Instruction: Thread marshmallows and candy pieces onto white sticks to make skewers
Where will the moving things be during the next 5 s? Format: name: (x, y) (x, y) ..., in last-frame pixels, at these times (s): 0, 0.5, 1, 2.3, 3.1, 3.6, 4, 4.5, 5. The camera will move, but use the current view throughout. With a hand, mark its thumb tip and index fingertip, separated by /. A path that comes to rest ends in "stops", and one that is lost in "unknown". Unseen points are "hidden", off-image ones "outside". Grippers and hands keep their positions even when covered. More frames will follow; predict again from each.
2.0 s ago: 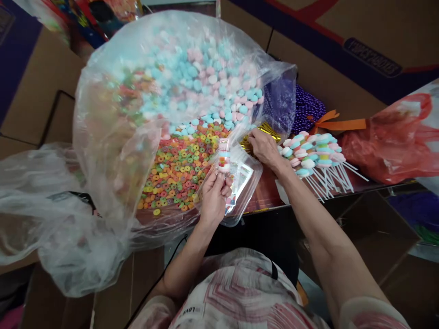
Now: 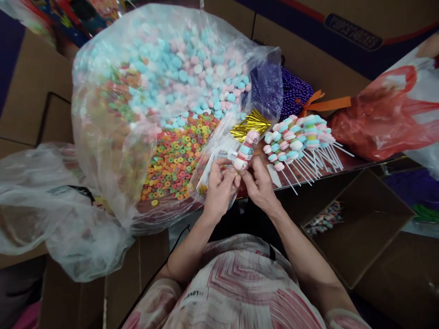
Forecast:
wrapped marshmallow skewer: (246, 152) (240, 148) (240, 150) (274, 177) hidden hidden hidden hidden hidden
clear printed wrapper: hidden hidden hidden hidden (220, 172) (236, 169) (254, 169) (258, 169) (261, 173)
gold twist tie: (239, 173) (240, 171) (237, 170) (277, 202) hidden hidden hidden hidden hidden
left hand: (239, 165)/(234, 168) (243, 165)/(235, 168) (241, 166)/(234, 171) (271, 191)/(270, 197) (215, 164)/(214, 162) (236, 154)/(231, 159) (267, 164)/(258, 164) (267, 165)/(264, 166) (254, 160)/(251, 166)
right hand: (240, 169)/(242, 172) (250, 173)/(238, 173) (241, 173)/(233, 174) (281, 204)/(276, 204) (229, 188)/(232, 180) (245, 179)/(242, 174) (261, 173)/(261, 180) (272, 172)/(269, 179) (281, 171)/(278, 189)

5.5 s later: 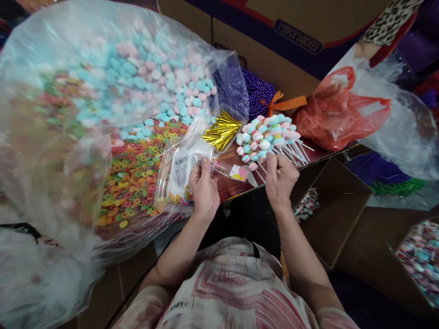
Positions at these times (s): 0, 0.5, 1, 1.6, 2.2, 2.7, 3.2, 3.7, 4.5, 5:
clear printed wrapper: (225, 170) (209, 164) (203, 161) (200, 162) (208, 169) (209, 168) (208, 169) (212, 169) (217, 166) (206, 158)
marshmallow skewer with white end: hidden (242, 158) (226, 194) (246, 177) (233, 184) (229, 177) (227, 178) (228, 178) (217, 166) (206, 158)
left hand: (211, 157)/(210, 164) (190, 150)/(195, 159) (182, 150)/(189, 157) (183, 151)/(190, 157) (191, 153)/(197, 165) (191, 159)/(197, 166) (190, 158)/(197, 164) (211, 161)/(213, 167) (221, 167)/(224, 170) (221, 168)/(227, 172)
right hand: (269, 154)/(264, 165) (272, 155)/(267, 158) (234, 199)/(240, 189) (260, 193)/(256, 194) (252, 195)/(247, 197) (246, 193)/(240, 195) (245, 192)/(241, 194) (246, 189)/(240, 190) (232, 189)/(230, 196) (228, 192)/(230, 204)

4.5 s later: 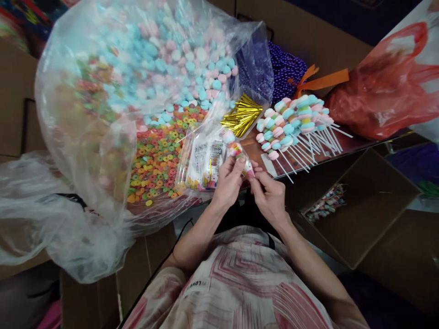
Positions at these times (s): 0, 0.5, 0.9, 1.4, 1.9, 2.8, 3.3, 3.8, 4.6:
clear printed wrapper: (237, 153) (226, 144) (210, 144) (155, 138) (178, 133) (226, 139) (237, 144) (246, 149) (238, 188)
marshmallow skewer with white end: (237, 153) (226, 144) (210, 144) (155, 138) (178, 133) (226, 139) (237, 144) (246, 149) (238, 188)
gold twist tie: hidden hidden hidden hidden hidden (220, 159) (231, 169) (238, 165) (252, 162)
right hand: (251, 178)/(248, 185) (247, 181)/(248, 193) (232, 163)/(234, 177) (212, 169)/(212, 174) (211, 157)/(210, 162) (224, 162)/(225, 165) (232, 165)/(238, 169) (240, 163)/(242, 168) (254, 162)/(252, 170)

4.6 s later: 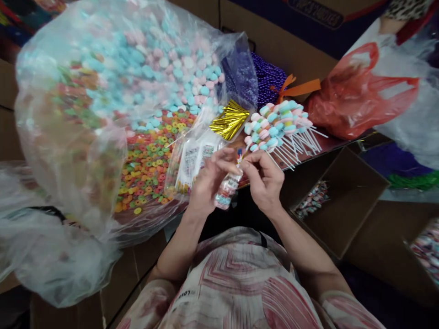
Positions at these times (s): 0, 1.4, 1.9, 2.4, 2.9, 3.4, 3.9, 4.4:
clear printed wrapper: hidden (199, 169) (227, 162) (232, 168) (232, 169) (234, 164) (234, 159) (219, 150)
left hand: (216, 153)/(230, 169) (198, 154)/(193, 152) (230, 157)/(224, 159) (223, 156)/(217, 164) (215, 154)/(212, 164) (226, 154)/(223, 160) (217, 148)/(215, 158) (200, 141)/(206, 149)
right hand: (242, 163)/(240, 170) (234, 184)/(231, 185) (236, 170)/(236, 176) (245, 170)/(245, 185) (248, 172)/(248, 187) (249, 165)/(254, 181) (277, 152)/(269, 164) (279, 158)/(275, 160)

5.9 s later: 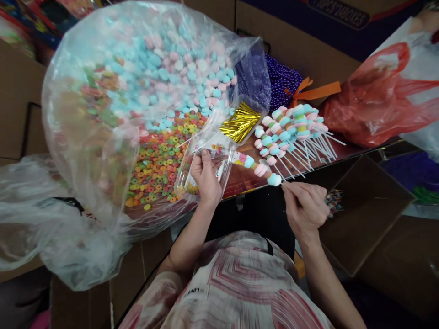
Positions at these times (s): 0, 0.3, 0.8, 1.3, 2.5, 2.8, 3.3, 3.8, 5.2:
clear printed wrapper: (227, 155) (225, 155) (230, 162) (232, 162) (227, 156) (214, 149) (188, 143) (199, 142) (231, 148)
marshmallow skewer with blue ends: (259, 169) (257, 170) (253, 173) (249, 171) (228, 156) (214, 149) (188, 143) (199, 142) (231, 148)
left hand: (207, 147)/(209, 157) (205, 148)/(208, 157) (216, 148)/(218, 159) (212, 148)/(215, 156) (232, 156)/(236, 158) (226, 158)/(232, 164) (203, 158)/(209, 159) (200, 155)/(212, 159) (224, 163)/(222, 170)
right hand: (285, 186)/(281, 186) (282, 187)/(278, 188) (275, 186)/(272, 187) (270, 187)/(266, 188) (251, 186)/(249, 194) (236, 181)/(235, 189) (208, 169)/(217, 185) (225, 128)/(224, 132) (227, 168)/(231, 173)

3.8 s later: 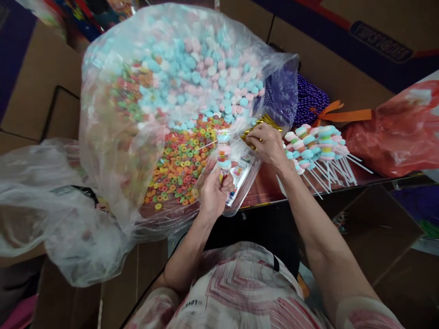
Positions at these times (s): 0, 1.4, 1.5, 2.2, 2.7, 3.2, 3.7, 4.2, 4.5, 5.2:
clear printed wrapper: (224, 151) (255, 161) (258, 161) (269, 165) (255, 161) (250, 203) (279, 188) (307, 185) (384, 240) hidden
marshmallow skewer with blue ends: (224, 151) (255, 161) (258, 161) (269, 165) (255, 161) (250, 203) (279, 188) (307, 185) (384, 240) hidden
clear printed wrapper: hidden hidden hidden hidden hidden hidden hidden hidden (233, 176) (243, 174)
gold twist tie: hidden (245, 178) (245, 178) (256, 188) (249, 181) (273, 182) (275, 199) (298, 211) hidden hidden
left hand: (223, 164)/(234, 169) (248, 177)/(242, 182) (250, 175)/(242, 184) (259, 187)/(257, 186) (255, 179)/(246, 184) (249, 174)/(263, 189) (268, 188)/(276, 204) (277, 194)/(277, 199) (232, 179)/(228, 166) (233, 164)/(236, 166)
right hand: (246, 138)/(244, 142) (249, 180)/(251, 186) (251, 181)/(251, 185) (258, 187)/(258, 187) (256, 187)/(246, 186) (271, 186)/(267, 191) (279, 201)/(274, 203) (292, 212)/(288, 212) (361, 226)/(361, 234) (259, 198)/(259, 190)

